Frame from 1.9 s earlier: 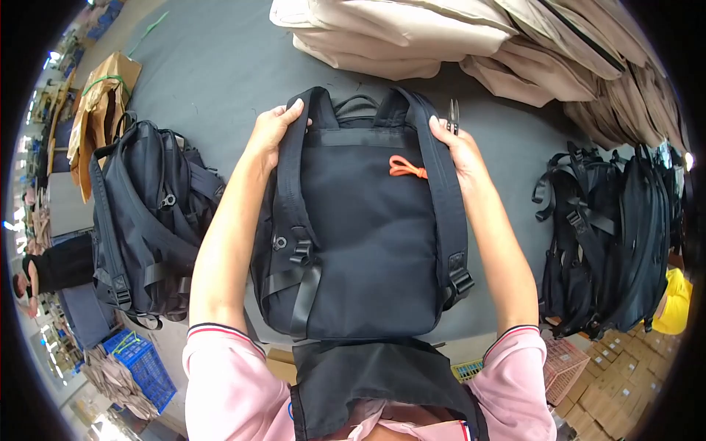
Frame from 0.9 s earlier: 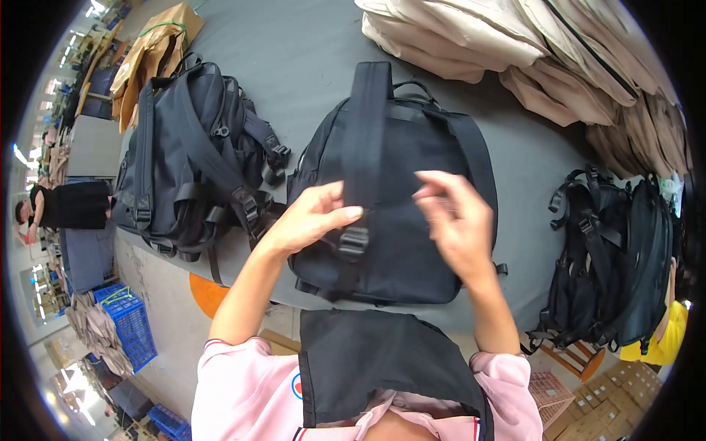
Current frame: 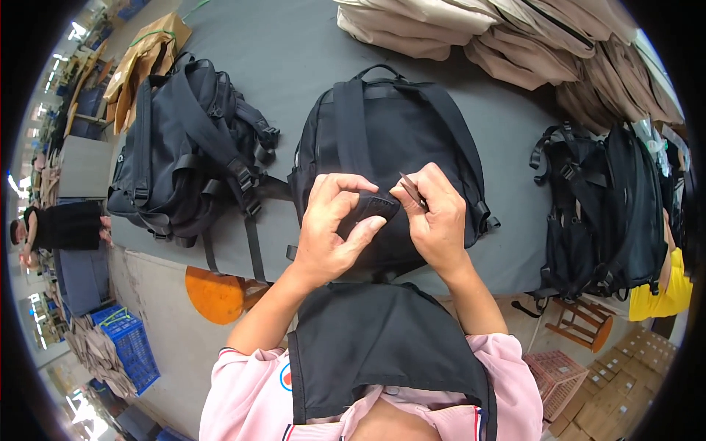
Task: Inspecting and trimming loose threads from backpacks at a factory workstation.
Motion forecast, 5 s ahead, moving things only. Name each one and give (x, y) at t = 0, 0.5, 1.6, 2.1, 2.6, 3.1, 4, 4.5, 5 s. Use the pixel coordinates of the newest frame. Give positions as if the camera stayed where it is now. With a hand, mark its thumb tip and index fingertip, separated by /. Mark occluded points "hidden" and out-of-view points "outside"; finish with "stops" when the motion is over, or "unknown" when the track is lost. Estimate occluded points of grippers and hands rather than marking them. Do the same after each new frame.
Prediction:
black backpack: (388, 165) (393, 166) (394, 172) (391, 176) (395, 174) (394, 173) (392, 177) (389, 179) (378, 177)
thread snips with orange cord: (414, 192) (428, 216) (422, 213) (364, 185) (391, 168) (425, 219) (447, 215) (394, 239) (356, 232)
left hand: (380, 224)/(365, 211) (390, 217)/(378, 200) (330, 212)/(324, 208) (357, 259)/(357, 265) (381, 260)/(379, 240) (374, 234)/(380, 208) (399, 198)/(385, 162) (286, 147)/(291, 147) (304, 219)/(323, 241)
right hand: (399, 183)/(404, 191) (412, 224)/(427, 201) (411, 216)/(417, 202) (354, 191)/(341, 184) (366, 188)/(362, 166) (415, 226)/(424, 206) (433, 218)/(445, 204) (393, 243)/(381, 223) (364, 229)/(360, 223)

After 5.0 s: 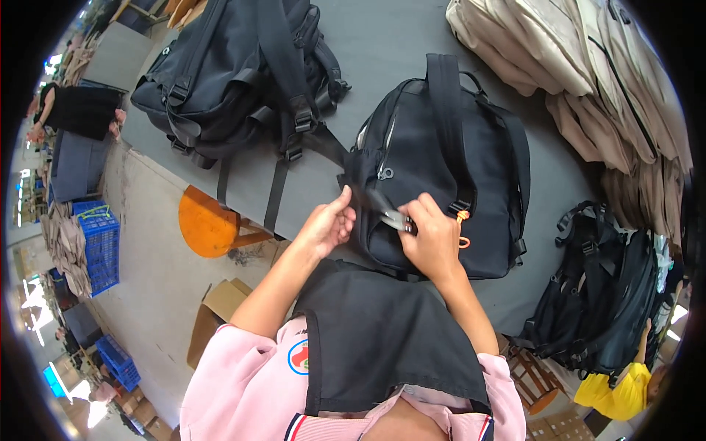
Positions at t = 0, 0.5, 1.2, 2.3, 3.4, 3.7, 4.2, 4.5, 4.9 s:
black backpack: (436, 176) (447, 178) (446, 183) (441, 177) (451, 185) (443, 182) (449, 196) (456, 205) (441, 217)
thread snips with orange cord: (399, 222) (449, 247) (444, 239) (454, 239) (464, 230) (413, 275) (412, 292) (442, 318) (431, 329)
left hand: (346, 186)/(354, 215) (405, 194)/(401, 191) (414, 233)/(429, 219) (417, 249)/(428, 222) (412, 151)/(406, 138) (355, 203)/(364, 191) (382, 247)/(388, 232) (439, 267)/(440, 257) (436, 272)/(424, 264)
right hand: (407, 222)/(408, 215) (428, 242)/(433, 239) (437, 241)/(450, 226) (436, 241)/(454, 216) (451, 233)/(463, 221) (414, 272)/(411, 258) (395, 282)/(415, 268) (424, 293)/(446, 295) (420, 301)/(434, 304)

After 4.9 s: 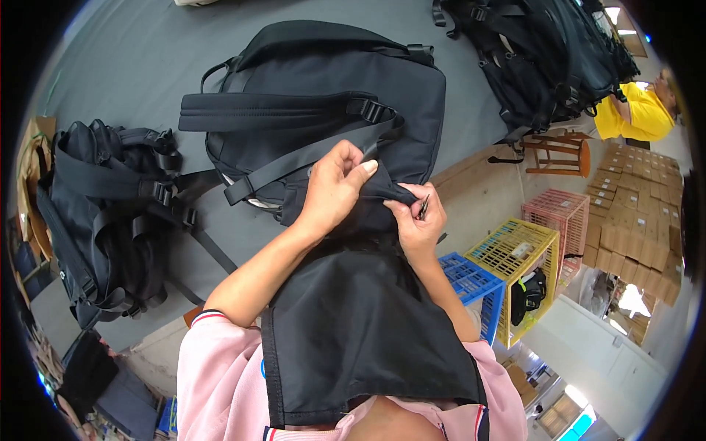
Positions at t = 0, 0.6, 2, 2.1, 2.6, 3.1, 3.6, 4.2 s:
thread snips with orange cord: (424, 207) (408, 200) (391, 197) (390, 197) (395, 199) (398, 199) (391, 201) (404, 216)
left hand: (371, 164)/(355, 170) (367, 183)/(349, 182) (363, 180)/(344, 180) (362, 179)/(343, 179) (361, 179)/(342, 180) (357, 180)/(338, 180) (357, 181)/(337, 182) (354, 167)/(345, 159)
right hand: (388, 198)/(401, 188) (423, 209)/(418, 187) (417, 208)/(408, 194) (413, 204)/(406, 194) (416, 205)/(408, 194) (416, 208)/(410, 191) (411, 207)/(407, 195) (388, 218)/(393, 192)

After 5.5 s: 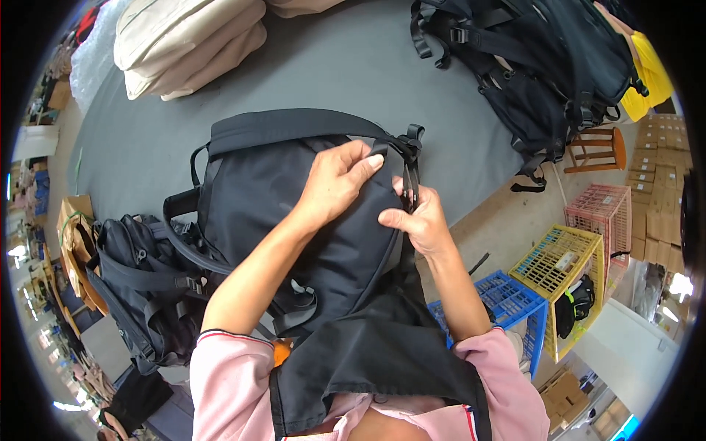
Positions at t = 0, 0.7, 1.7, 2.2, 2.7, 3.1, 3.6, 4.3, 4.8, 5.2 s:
black backpack: (300, 218) (296, 235) (298, 234) (307, 231) (285, 231) (310, 257) (300, 254) (292, 254) stops
thread snips with orange cord: (407, 194) (407, 222) (402, 235) (413, 246) (421, 231) (457, 225) (437, 214) (425, 273) stops
left hand: (377, 160)/(368, 171) (363, 176)/(361, 186) (355, 178)/(354, 186) (349, 204)/(351, 190) (356, 216)/(352, 206) (418, 278)/(413, 242) (403, 269)/(410, 250) (397, 270)/(401, 250) (393, 272)/(394, 243) (385, 271)/(385, 238)
right hand: (378, 217)/(391, 202) (404, 231)/(403, 210) (401, 239)/(402, 225) (405, 248)/(410, 235) (411, 237)/(424, 227) (444, 222)/(442, 231) (430, 218)/(443, 207) (420, 277)/(428, 265) (412, 271)/(425, 245) (414, 279)/(430, 260)

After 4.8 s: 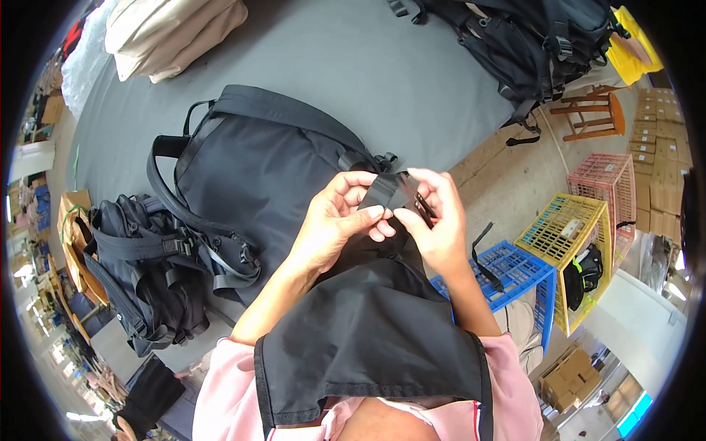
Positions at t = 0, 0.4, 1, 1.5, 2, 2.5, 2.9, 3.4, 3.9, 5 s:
black backpack: (270, 190) (269, 190) (273, 190) (274, 190) (272, 188) (260, 185) (260, 186) (261, 183) (268, 183) (243, 206)
thread snips with orange cord: (420, 205) (417, 207) (410, 215) (404, 213) (406, 195) (406, 212) (396, 211) (394, 210) (443, 167) (364, 191)
left hand: (380, 206)/(379, 179) (371, 204)/(369, 172) (369, 202)/(375, 174) (370, 208)/(374, 178) (365, 199)/(367, 192) (349, 171)/(341, 189) (360, 183)/(360, 190) (366, 183)/(359, 196) (368, 254)/(382, 235) (334, 239)/(297, 170)
right hand: (401, 207)/(412, 177) (404, 215)/(419, 190) (402, 220)/(413, 199) (406, 221)/(412, 205) (380, 194)/(376, 190) (396, 215)/(405, 195) (401, 221)/(398, 198) (406, 216)/(399, 199) (428, 176)/(425, 160) (333, 207)/(336, 186)

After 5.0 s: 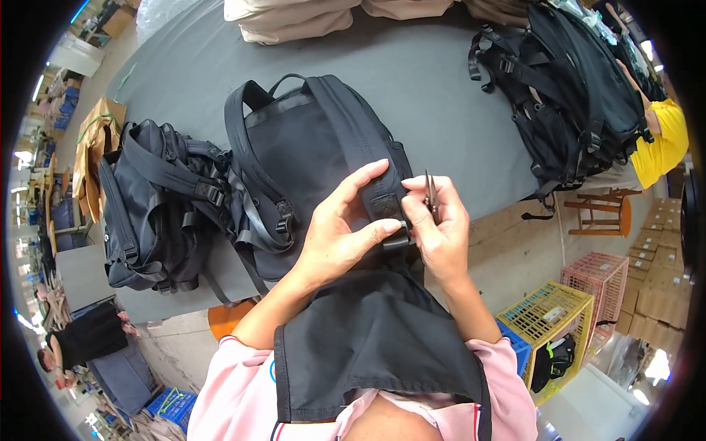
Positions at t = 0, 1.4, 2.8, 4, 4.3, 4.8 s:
thread snips with orange cord: (431, 198) (419, 214) (423, 180) (408, 207) (412, 209) (481, 209)
left hand: (399, 226)/(384, 163) (395, 243)/(399, 169) (400, 252)/(397, 237) (382, 225)/(383, 201) (382, 223)/(385, 200) (403, 304)/(389, 249)
right hand: (403, 203)/(409, 187) (427, 225)/(429, 206) (399, 183)/(391, 164) (411, 214)/(413, 196) (409, 217)/(410, 197) (467, 196)/(465, 193)

